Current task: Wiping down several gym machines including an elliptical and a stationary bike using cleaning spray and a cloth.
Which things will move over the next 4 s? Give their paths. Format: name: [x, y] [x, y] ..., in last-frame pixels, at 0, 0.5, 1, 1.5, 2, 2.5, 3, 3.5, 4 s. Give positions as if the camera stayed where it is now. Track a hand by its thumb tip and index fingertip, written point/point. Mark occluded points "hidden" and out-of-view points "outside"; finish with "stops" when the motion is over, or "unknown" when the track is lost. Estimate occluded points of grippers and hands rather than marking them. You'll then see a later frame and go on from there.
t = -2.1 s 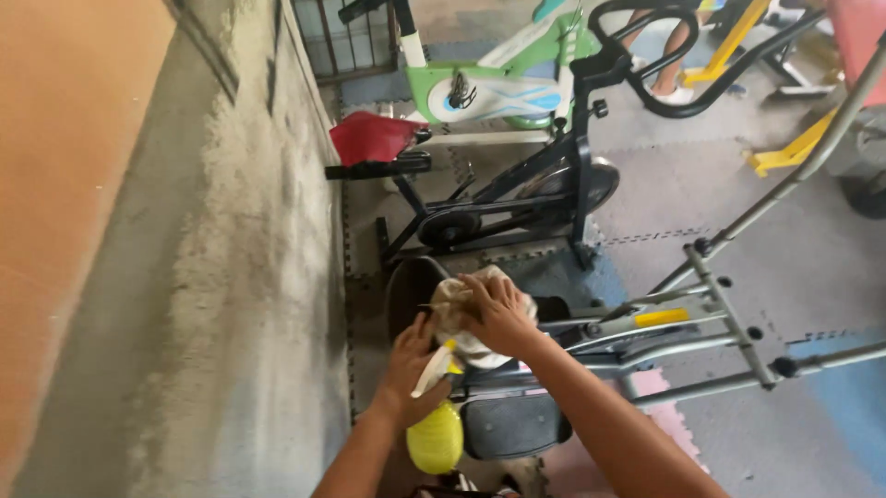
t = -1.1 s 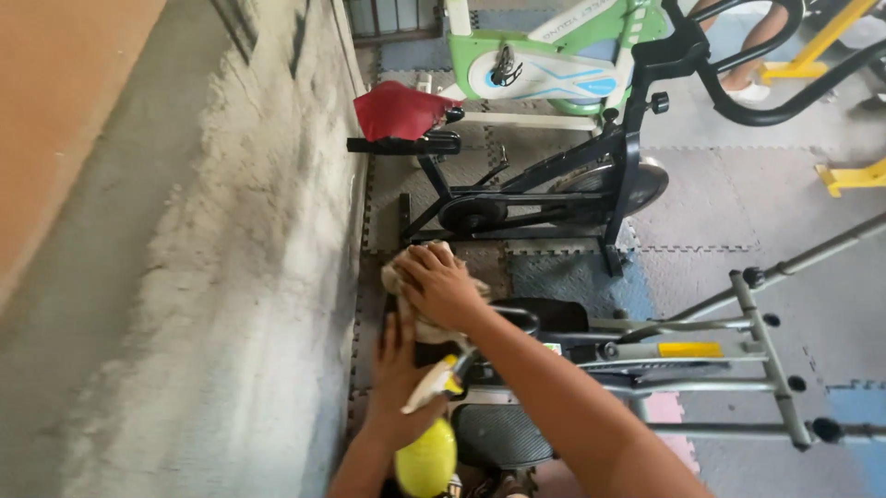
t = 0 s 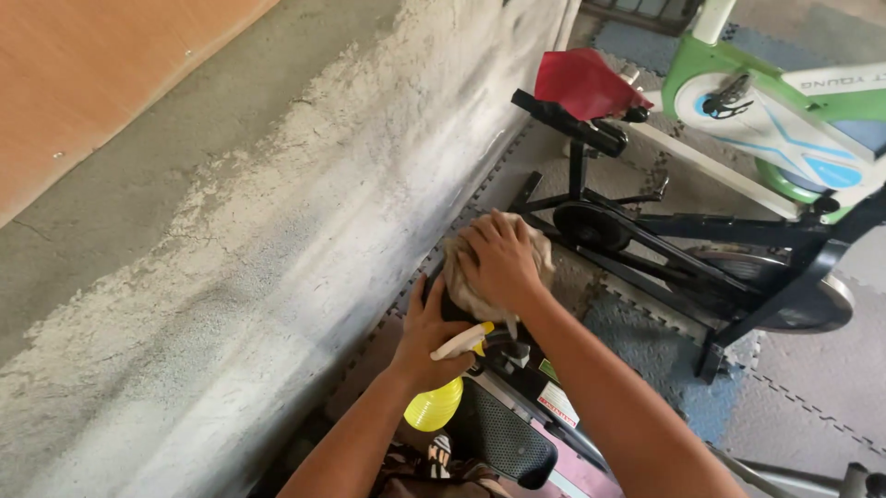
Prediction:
yellow spray bottle: [439, 390] [441, 394] [436, 388] [428, 387] [427, 392] [444, 397] [460, 395] [447, 394] [431, 384]
beige cleaning cloth: [496, 266] [493, 273] [562, 345] [541, 334] [518, 319] [491, 269] [515, 311] [482, 287] [456, 268]
right hand: [463, 253]/[469, 229] [473, 258]/[477, 232] [564, 327]/[572, 305] [519, 323]/[536, 298] [491, 312]/[489, 274] [460, 253]/[462, 231] [500, 312]/[485, 278] [458, 299]/[435, 273] [416, 262]/[434, 258]

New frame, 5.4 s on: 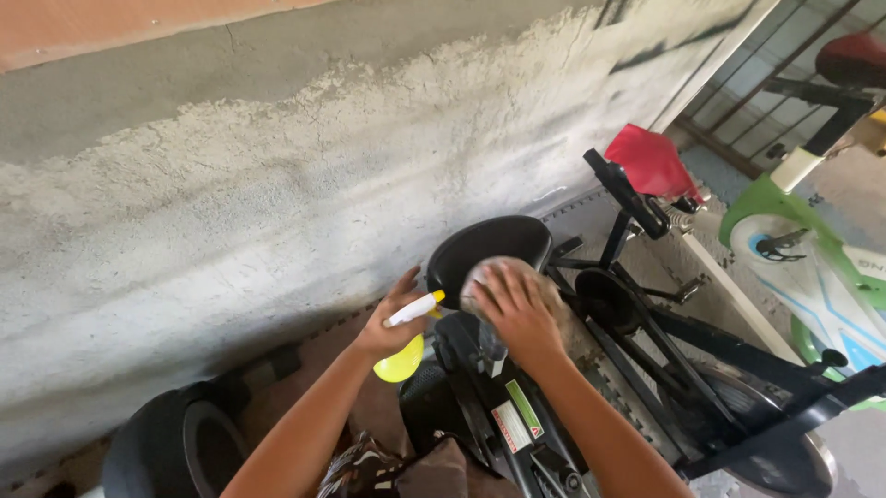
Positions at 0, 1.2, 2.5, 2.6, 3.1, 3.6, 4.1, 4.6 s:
yellow spray bottle: [403, 346] [407, 303] [415, 312] [414, 310] [414, 312] [376, 396] [387, 425] [445, 438]
beige cleaning cloth: [509, 297] [518, 276] [522, 323] [526, 325] [535, 362] [449, 420] [432, 425] [520, 406]
left hand: [424, 324]/[433, 299] [433, 280]/[429, 260] [447, 278]/[424, 245] [450, 278]/[423, 244] [444, 280]/[425, 253] [412, 391]/[433, 374] [400, 439]/[436, 408] [473, 428]/[484, 405]
right hand: [495, 320]/[475, 282] [506, 257]/[547, 235] [505, 332]/[549, 300] [506, 325]/[545, 302] [537, 347]/[559, 362] [452, 410]/[470, 388] [424, 410]/[435, 390] [546, 402]/[528, 393]

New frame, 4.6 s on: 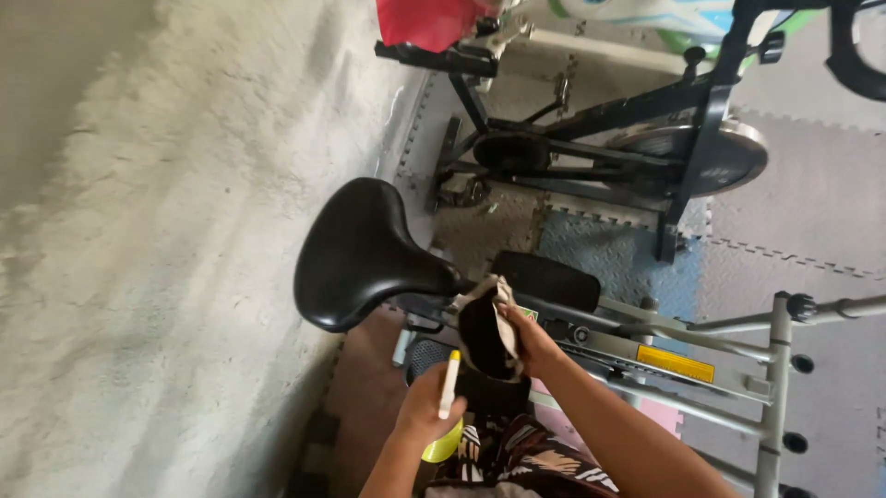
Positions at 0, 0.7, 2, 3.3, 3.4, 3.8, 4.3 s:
yellow spray bottle: [443, 422] [464, 360] [407, 341] [415, 321] stops
beige cleaning cloth: [489, 328] [482, 287] [417, 288] [422, 258] [428, 267] [414, 262] [482, 346]
left hand: [457, 393]/[454, 364] [469, 350]/[458, 327] [421, 345]/[413, 291] [432, 329]/[423, 272] stops
right hand: [504, 307]/[487, 309] [499, 269]/[472, 283] [421, 278]/[407, 285] [421, 268]/[411, 262] [425, 281]/[420, 260] [418, 272]/[409, 268] [484, 331]/[474, 320]

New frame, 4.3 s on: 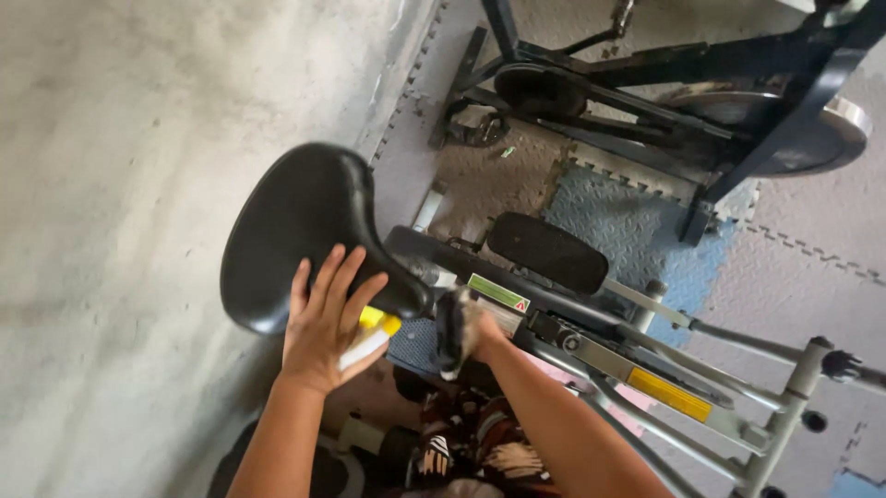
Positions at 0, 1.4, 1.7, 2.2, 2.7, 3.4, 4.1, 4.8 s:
yellow spray bottle: [365, 336] [382, 440] [361, 456] [338, 468] [304, 473] [308, 448] [421, 425] [467, 417]
beige cleaning cloth: [455, 329] [370, 320] [414, 253] [433, 264] [392, 254] [402, 261] [478, 311] [515, 305]
left hand: [382, 341]/[377, 279] [407, 420]/[389, 398] [384, 437]/[362, 411] [366, 448]/[342, 424] [338, 461]/[315, 433] [342, 435]/[327, 412] [462, 403]/[445, 373] [483, 421]/[473, 383]
right hand: [461, 314]/[452, 299] [396, 337]/[354, 339] [425, 262]/[383, 260] [442, 275]/[417, 266] [410, 262]/[381, 236] [407, 256]/[383, 240] [488, 299]/[479, 302] [512, 310]/[505, 298]

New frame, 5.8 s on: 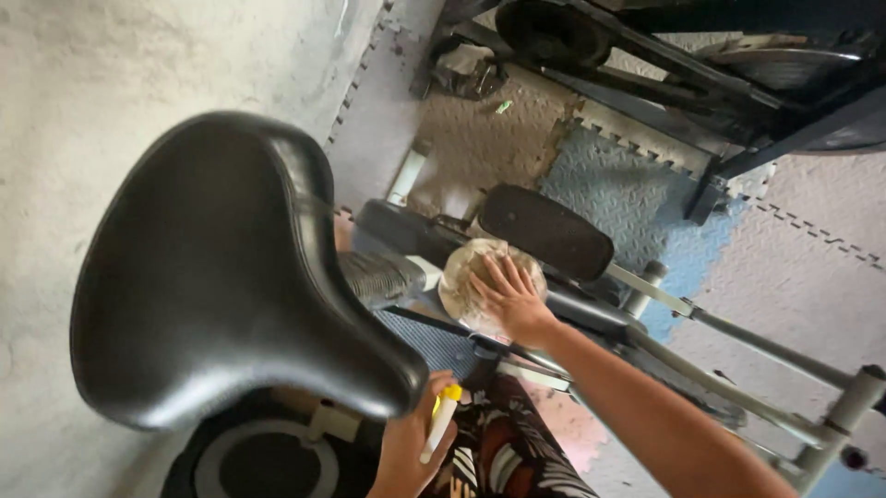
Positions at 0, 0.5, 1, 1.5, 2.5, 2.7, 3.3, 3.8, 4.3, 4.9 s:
yellow spray bottle: [439, 418] [417, 356] [389, 441] [349, 494] [252, 466] [259, 431] [259, 444] outside outside outside
beige cleaning cloth: [490, 285] [395, 233] [447, 254] [458, 303] [410, 258] [397, 250] [382, 233] [341, 375] [345, 458] [483, 351]
left hand: [452, 421]/[450, 378] [422, 359]/[421, 335] [405, 442]/[403, 424] [359, 491]/[356, 453] [277, 458]/[262, 429] [286, 429]/[268, 400] [286, 439]/[269, 412] outside/[284, 469] outside/[340, 475] outside/[325, 493]
right hand: [482, 306]/[470, 273] [379, 248]/[362, 235] [446, 282]/[433, 247] [452, 331]/[455, 294] [394, 262]/[389, 239] [381, 256]/[375, 234] [363, 254]/[360, 218] [333, 365]/[341, 361] [357, 436]/[336, 449] [486, 331]/[485, 331]

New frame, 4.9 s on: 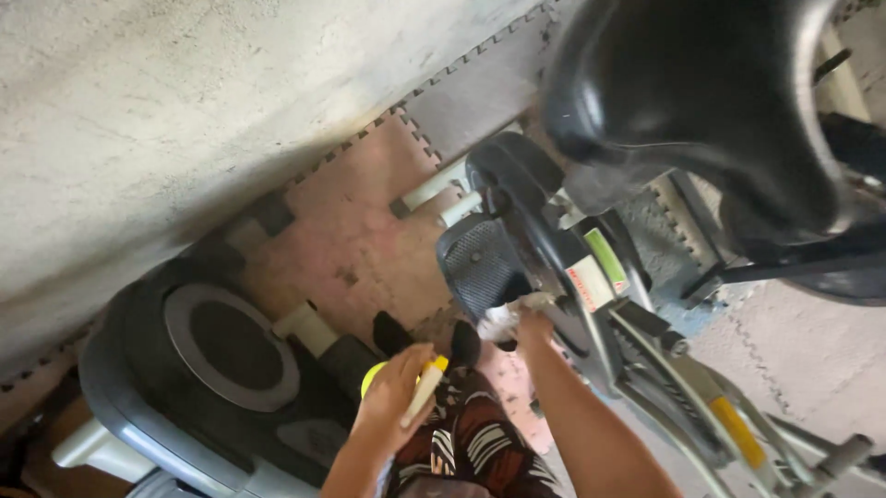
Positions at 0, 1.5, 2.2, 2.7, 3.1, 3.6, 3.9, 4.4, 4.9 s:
yellow spray bottle: [400, 387] [440, 326] [449, 358] [403, 400] [408, 413] [453, 377] [479, 379] [499, 381] [560, 433]
beige cleaning cloth: [508, 320] [491, 284] [478, 260] [443, 237] [464, 340] [473, 214] [516, 283] [510, 338] [678, 380]
left hand: [429, 395]/[429, 351] [465, 346]/[470, 311] [468, 364]/[467, 324] [436, 405]/[422, 369] [443, 417]/[431, 382] [479, 387]/[478, 352] [492, 389]/[496, 354] [520, 391]/[523, 359] [579, 438]/[595, 403]
right hand: [523, 302]/[516, 304] [487, 296]/[501, 281] [471, 271]/[488, 257] [439, 273]/[436, 259] [474, 333]/[470, 322] [481, 245]/[492, 214] [522, 295]/[525, 279] [501, 342]/[508, 341] [687, 415]/[698, 382]

